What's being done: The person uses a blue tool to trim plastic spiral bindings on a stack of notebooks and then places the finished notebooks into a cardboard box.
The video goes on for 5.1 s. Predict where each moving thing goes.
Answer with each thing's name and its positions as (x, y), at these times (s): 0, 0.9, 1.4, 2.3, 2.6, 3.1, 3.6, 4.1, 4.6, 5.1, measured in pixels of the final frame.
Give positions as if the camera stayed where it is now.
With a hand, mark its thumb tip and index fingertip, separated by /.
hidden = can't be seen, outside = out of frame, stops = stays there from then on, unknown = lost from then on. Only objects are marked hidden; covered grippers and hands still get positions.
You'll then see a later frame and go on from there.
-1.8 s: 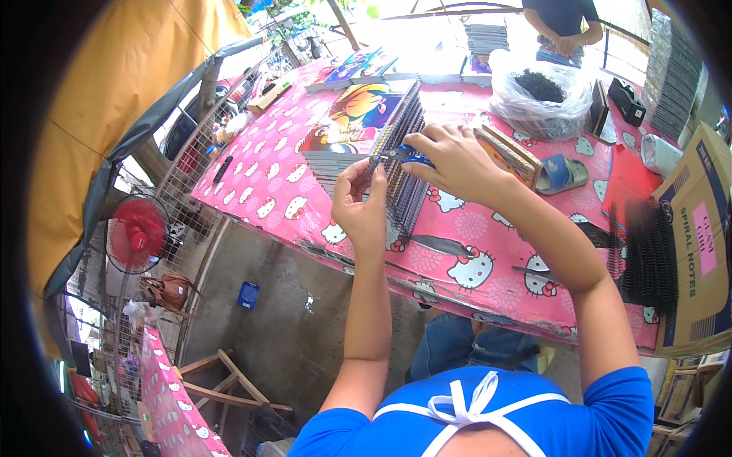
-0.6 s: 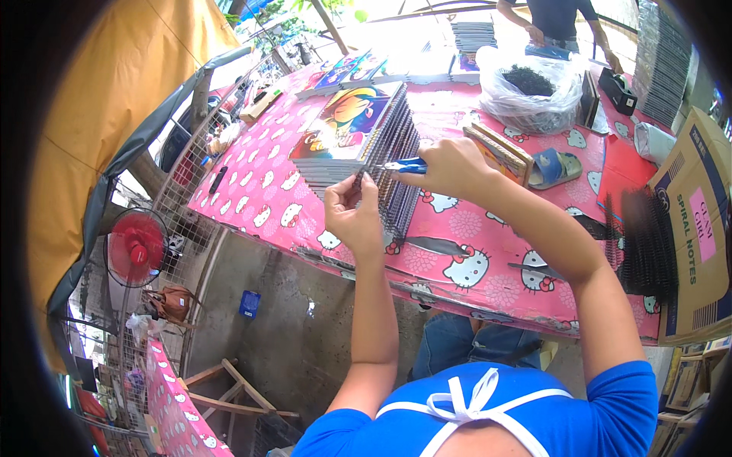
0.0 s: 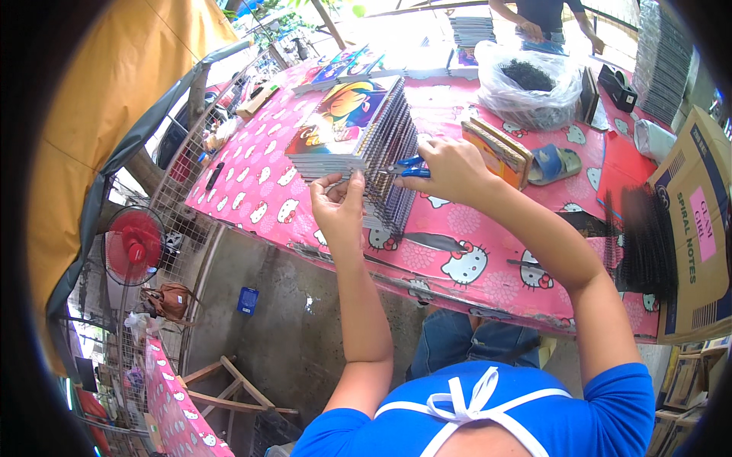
blue-handled cutting pliers: (407, 168) (415, 180) (409, 182) (408, 194) (419, 198) (421, 201) (416, 204) (412, 210) (415, 216) (420, 223)
bunch of black spiral clippings: (352, 182) (355, 190) (363, 197) (367, 207) (368, 210) (372, 214) (373, 216) (373, 221) (374, 226) (372, 232)
left hand: (358, 173)/(342, 176) (368, 185)/(351, 186) (372, 192)/(355, 191) (380, 204)/(360, 200) (380, 207)/(361, 204) (387, 211)/(365, 206) (386, 214)/(366, 210) (388, 218)/(369, 213) (389, 223)/(369, 217) (389, 228)/(370, 224)
right hand: (399, 184)/(428, 159) (404, 195)/(433, 173) (400, 198)/(429, 175) (404, 209)/(429, 186) (411, 212)/(435, 189) (415, 214)/(433, 187) (411, 218)/(433, 195) (410, 223)/(431, 203) (414, 230)/(436, 212) (418, 235)/(442, 218)

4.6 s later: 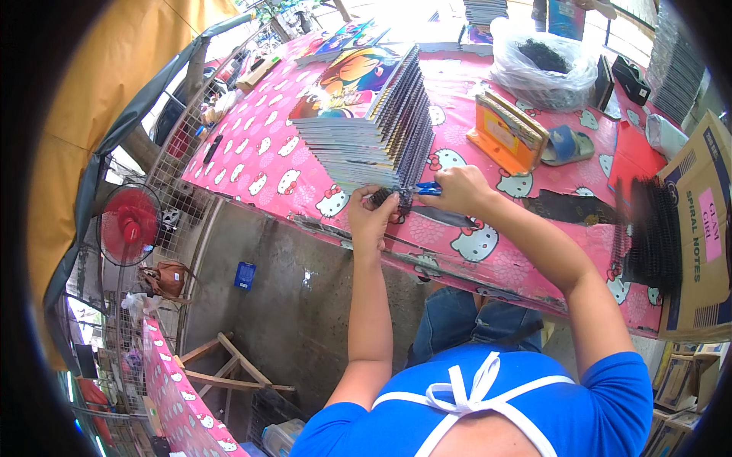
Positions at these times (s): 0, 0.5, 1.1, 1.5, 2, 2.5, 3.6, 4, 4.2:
blue-handled cutting pliers: (424, 189) (430, 196) (437, 190) (441, 192) (437, 192) (430, 196) (518, 186) (511, 189) (513, 190)
bunch of black spiral clippings: (381, 198) (379, 204) (387, 206) (384, 209) (390, 209) (397, 213) (456, 178) (521, 48) hidden
left hand: (398, 194)/(375, 188) (397, 200)/(377, 195) (403, 204)/(384, 199) (404, 205)/(383, 200) (410, 209)/(383, 200) (412, 212)/(388, 203) (477, 174)/(468, 170) (527, 43)/(520, 40) (539, 46)/(525, 38)
right hand: (423, 203)/(446, 186) (428, 209)/(452, 193) (431, 205)/(451, 178) (434, 205)/(455, 182) (431, 205)/(452, 179) (430, 207)/(447, 179) (525, 163)/(503, 192) (517, 166)/(496, 196) (518, 164)/(497, 195)

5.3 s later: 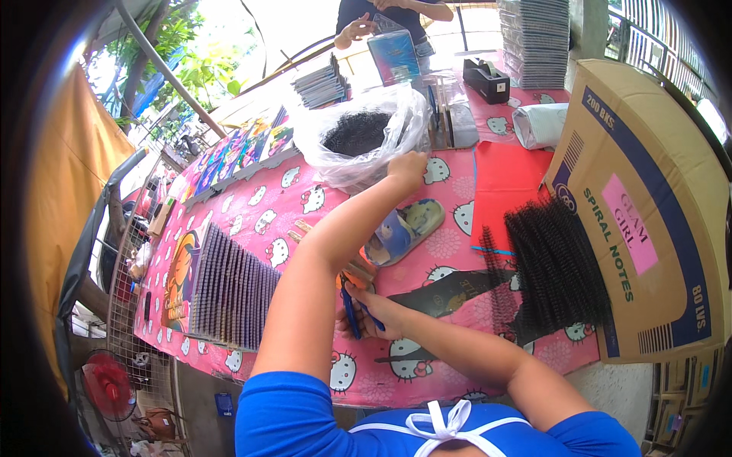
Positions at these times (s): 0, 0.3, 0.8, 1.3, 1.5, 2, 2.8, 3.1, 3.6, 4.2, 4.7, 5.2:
blue-handled cutting pliers: (352, 307) (356, 308) (364, 311) (235, 317) (231, 318) (236, 317) (246, 318) (253, 329) (248, 323) (258, 331) (263, 323) (258, 329)
left hand: (420, 172)/(420, 169) (411, 128)/(404, 117) (241, 197)/(237, 176) (221, 285)/(217, 284) (221, 285)/(214, 288) (221, 290)/(218, 288) (227, 292)/(222, 300) (223, 292)/(223, 300) (223, 290)/(226, 303) (225, 291)/(226, 301) stops
right hand: (351, 280)/(341, 318) (352, 280)/(340, 317) (355, 296)/(350, 313) (241, 329)/(231, 301) (237, 329)/(225, 302) (235, 321)/(244, 310) (246, 328)/(242, 305) (243, 322)/(259, 324) (248, 329)/(260, 321) (250, 329)/(265, 326) (258, 337)/(264, 321) (260, 336)/(259, 316)

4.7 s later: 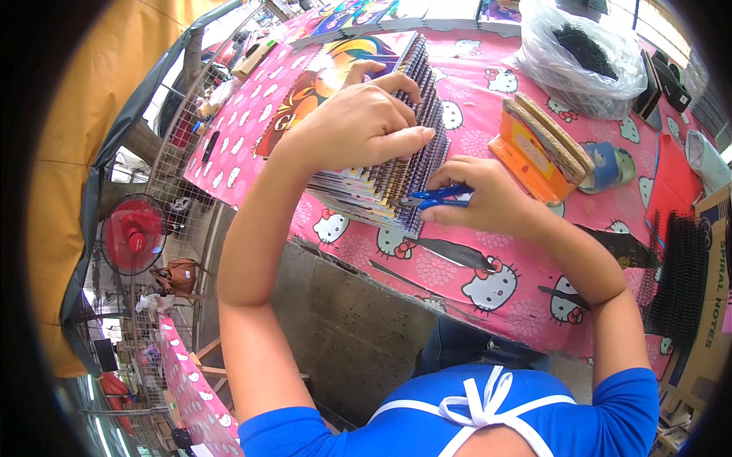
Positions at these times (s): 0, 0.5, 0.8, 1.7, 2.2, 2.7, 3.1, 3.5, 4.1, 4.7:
blue-handled cutting pliers: (440, 198) (431, 203) (429, 209) (432, 214) (446, 213) (448, 216) (441, 214) (437, 214) (444, 219) (430, 222)
right hand: (428, 214)/(438, 194) (431, 214)/(439, 186) (432, 218)/(442, 204) (434, 228)/(440, 196) (445, 232)/(448, 195) (440, 232)/(446, 211) (442, 232)/(442, 202) (442, 230)/(444, 199) (444, 235)/(446, 202) (435, 232)/(442, 219)

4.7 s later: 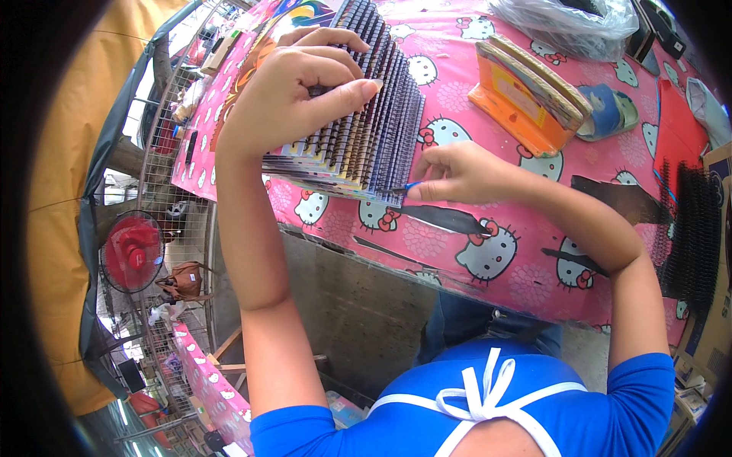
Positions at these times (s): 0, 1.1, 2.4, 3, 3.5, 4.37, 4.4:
blue-handled cutting pliers: (409, 189) (432, 204) (439, 200) (420, 193) (431, 192) stops
left hand: (361, 94)/(346, 99) (369, 90)/(353, 98) (374, 90)/(356, 90) (373, 85)/(356, 90) (372, 84)/(357, 88) (313, 194)/(292, 207) (314, 194)/(293, 206)
right hand: (415, 199)/(425, 183) (416, 196)/(435, 194) (424, 195)/(445, 193) (427, 197)/(448, 185) (433, 204)/(441, 180) (436, 203)/(437, 170) (435, 203)/(436, 170)

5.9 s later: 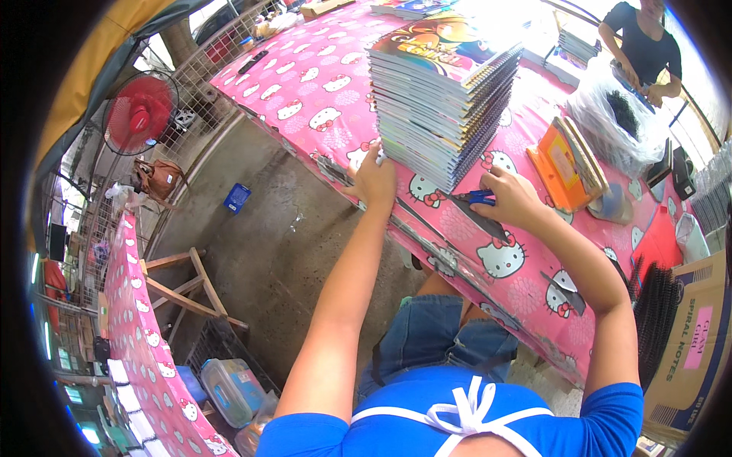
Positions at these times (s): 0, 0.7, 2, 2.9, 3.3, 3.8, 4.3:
blue-handled cutting pliers: (476, 198) (480, 202) (559, 238) (537, 236) (543, 245) stops
left hand: (386, 160)/(380, 143) (392, 161)/(385, 147) (413, 167)/(382, 139) (409, 174)/(371, 145) (481, 251)/(486, 212) (470, 255)/(479, 222) (471, 251)/(478, 213)
right hand: (477, 209)/(488, 190) (473, 195)/(488, 192) (551, 243)/(569, 230) (534, 248)/(553, 230) (549, 291)/(571, 271) (532, 322)/(544, 301) (521, 324)/(536, 297)

